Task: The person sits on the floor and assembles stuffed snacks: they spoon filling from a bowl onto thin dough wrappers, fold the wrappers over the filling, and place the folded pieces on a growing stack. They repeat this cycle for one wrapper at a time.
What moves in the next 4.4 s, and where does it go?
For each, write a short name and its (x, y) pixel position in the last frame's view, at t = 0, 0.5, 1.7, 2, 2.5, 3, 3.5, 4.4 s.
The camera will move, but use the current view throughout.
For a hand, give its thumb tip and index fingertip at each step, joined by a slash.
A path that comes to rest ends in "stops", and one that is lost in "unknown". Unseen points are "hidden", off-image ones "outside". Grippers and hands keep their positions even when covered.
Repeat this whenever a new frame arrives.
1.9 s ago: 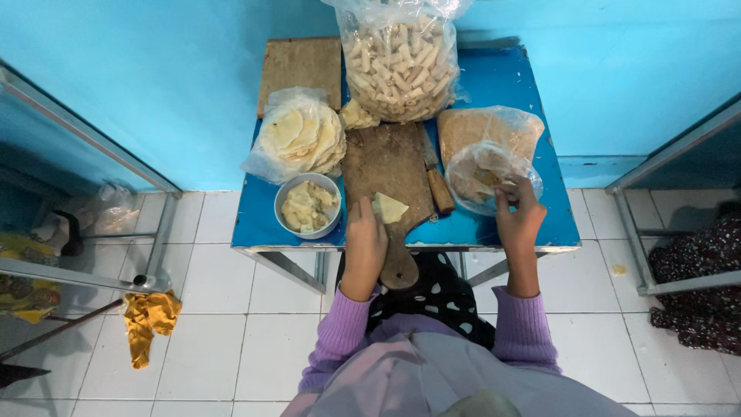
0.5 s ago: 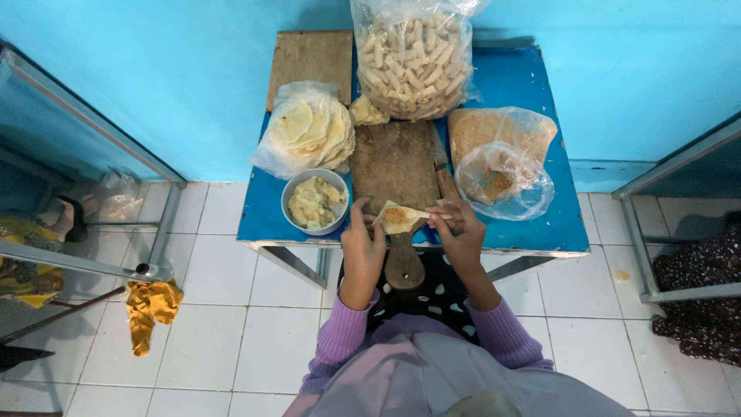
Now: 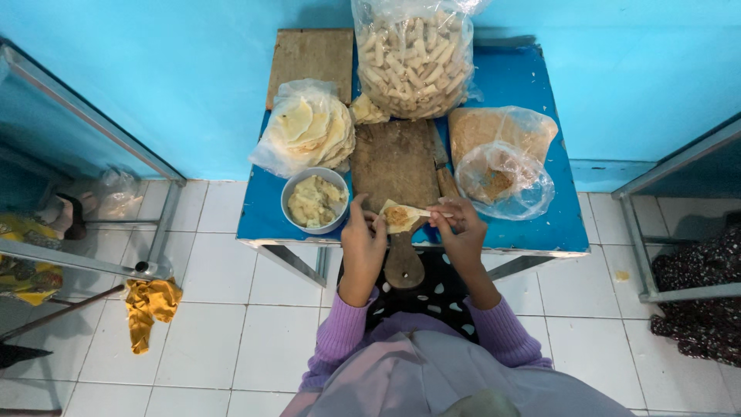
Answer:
small pale spoon: (419, 214) (447, 200) (504, 194) stops
left hand: (382, 216)/(365, 194) (386, 219)/(365, 193) (391, 226)/(392, 219) (391, 226)/(391, 217) (393, 231)/(392, 220) (394, 225)/(392, 220) stops
right hand: (435, 212)/(442, 201) (477, 203)/(485, 195) (412, 212)/(417, 184) (403, 220)/(410, 193) (408, 228)/(401, 203) (405, 231)/(400, 201) (403, 223)/(398, 197) (400, 216)/(389, 187)

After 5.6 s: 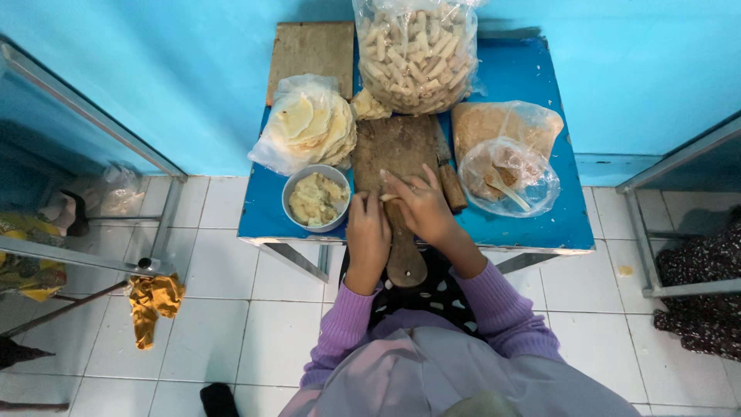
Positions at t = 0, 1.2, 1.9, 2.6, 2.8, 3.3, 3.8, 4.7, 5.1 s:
small stack of cut wrappers: (296, 116) (296, 116) (303, 103) (393, 180) (404, 181) (386, 206) (382, 208) (390, 208) (388, 212)
thin cut dough wrapper: hidden hidden hidden hidden hidden (423, 133) (398, 152) stops
thin cut dough wrapper: hidden hidden hidden hidden hidden hidden hidden (436, 164) (399, 158)
left hand: (381, 207)/(377, 190) (414, 229)/(408, 214) (412, 228)/(409, 215) (386, 197)/(383, 171) (392, 201)/(392, 175) (369, 211)/(373, 188) (366, 212)/(369, 192) (385, 212)/(382, 190) (383, 216)/(381, 194)
right hand: (400, 201)/(385, 170) (365, 34)/(362, 9) (299, 99)/(287, 55) (399, 207)/(410, 162) (407, 197)/(416, 167) (425, 139)/(433, 114) (400, 196)/(403, 168) (439, 154)/(452, 132) (405, 169)/(400, 147)

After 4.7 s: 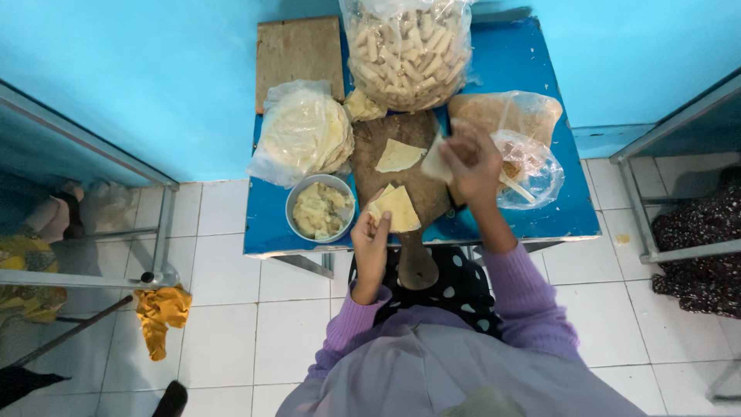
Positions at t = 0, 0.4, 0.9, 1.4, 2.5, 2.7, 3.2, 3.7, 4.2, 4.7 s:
small stack of cut wrappers: (394, 208) (392, 214) (391, 210) (386, 212) (385, 219) (385, 219) (384, 220) (389, 220) (387, 217) (383, 216)
thin cut dough wrapper: (437, 161) (398, 158) stops
left hand: (389, 213)/(383, 191) (388, 218)/(383, 195) (374, 219)/(375, 195) (382, 221)/(376, 195) (383, 227)/(372, 201) (382, 227)/(370, 202) (382, 227)/(370, 202) (384, 226)/(374, 199) (380, 228)/(368, 197) (368, 225)/(359, 196)
right hand: (439, 151)/(450, 127) (405, 168)/(398, 146) (405, 191)/(404, 170) (398, 219)/(398, 200) (411, 180)/(405, 162) (408, 185)/(406, 166) (421, 171)/(419, 146) (421, 162)/(423, 136) (394, 226)/(393, 201) (435, 161)/(442, 141)

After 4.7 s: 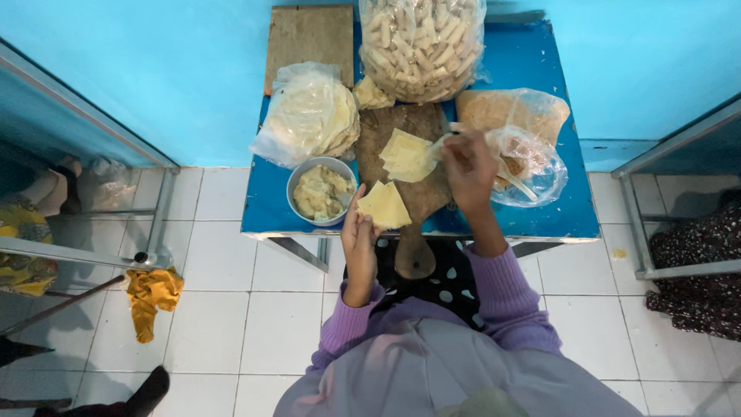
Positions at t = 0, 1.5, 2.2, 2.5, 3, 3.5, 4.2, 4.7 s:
small stack of cut wrappers: (383, 205) (382, 210) (394, 205) (392, 208) (384, 215) (369, 213) (426, 205) (404, 159)
thin cut dough wrapper: (438, 148) (414, 175) (414, 175) (414, 175) (414, 175) (414, 175) (414, 175) hidden
left hand: (368, 214)/(361, 184) (367, 216)/(363, 190) (379, 215)/(365, 183) (381, 219)/(365, 188) (368, 220)/(354, 190) (351, 224)/(337, 196) (326, 177)/(308, 139) (235, 88)/(244, 96)
right hand: (439, 154)/(448, 134) (430, 172)/(428, 163) (395, 221)/(400, 200) (392, 227)/(402, 198) (435, 194)/(446, 170) (422, 205)/(418, 188) (435, 204)/(454, 157) (407, 159)/(398, 113)

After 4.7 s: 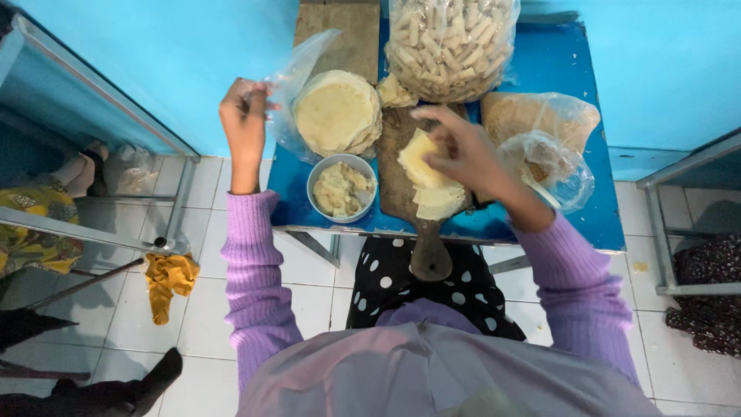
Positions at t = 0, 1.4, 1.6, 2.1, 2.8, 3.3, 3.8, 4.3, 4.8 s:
small stack of cut wrappers: (425, 160) (329, 119) stops
bowl of pale paste: (342, 188) (347, 189) (349, 192) (355, 197) (354, 200) (355, 200) (356, 200) (356, 200) (349, 194)
left hand: (261, 82)/(269, 90) (365, 216)/(317, 174) (364, 225)/(325, 176) (366, 232)/(344, 190) (363, 232)/(348, 200) (364, 234)/(347, 198) (366, 231)/(349, 199) (366, 231)/(349, 200) (367, 225)/(332, 191)
right hand: (428, 160)/(422, 113) (394, 193)/(366, 182) (382, 196)/(363, 185) (394, 210)/(372, 196) (399, 219)/(374, 211) (397, 222)/(374, 210) (396, 221)/(371, 211) (394, 228)/(368, 217) (404, 218)/(381, 215)

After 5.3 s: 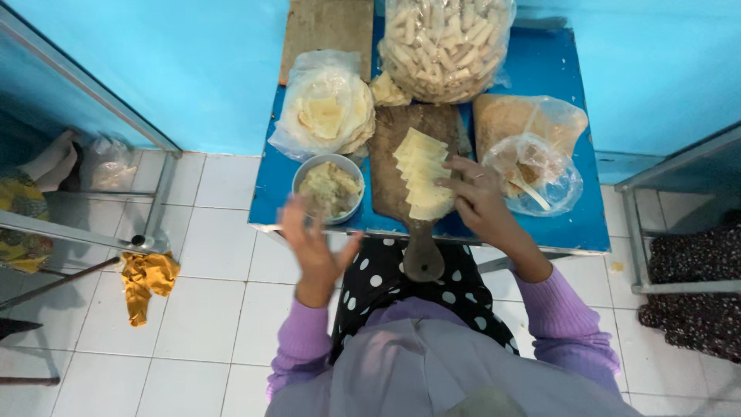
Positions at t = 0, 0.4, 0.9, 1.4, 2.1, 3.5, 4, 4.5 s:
left hand: (367, 230)/(330, 197) (421, 223)/(412, 205) (412, 213)/(416, 198) (402, 214)/(411, 189) (410, 220)/(417, 205) (421, 214)/(422, 193) stops
right hand: (459, 194)/(438, 182) (449, 194)/(442, 168) (448, 193)/(445, 165) (439, 193)/(442, 161) (446, 189)/(446, 158) (451, 183)/(423, 179) (464, 173)/(415, 162) (446, 147)/(408, 145)

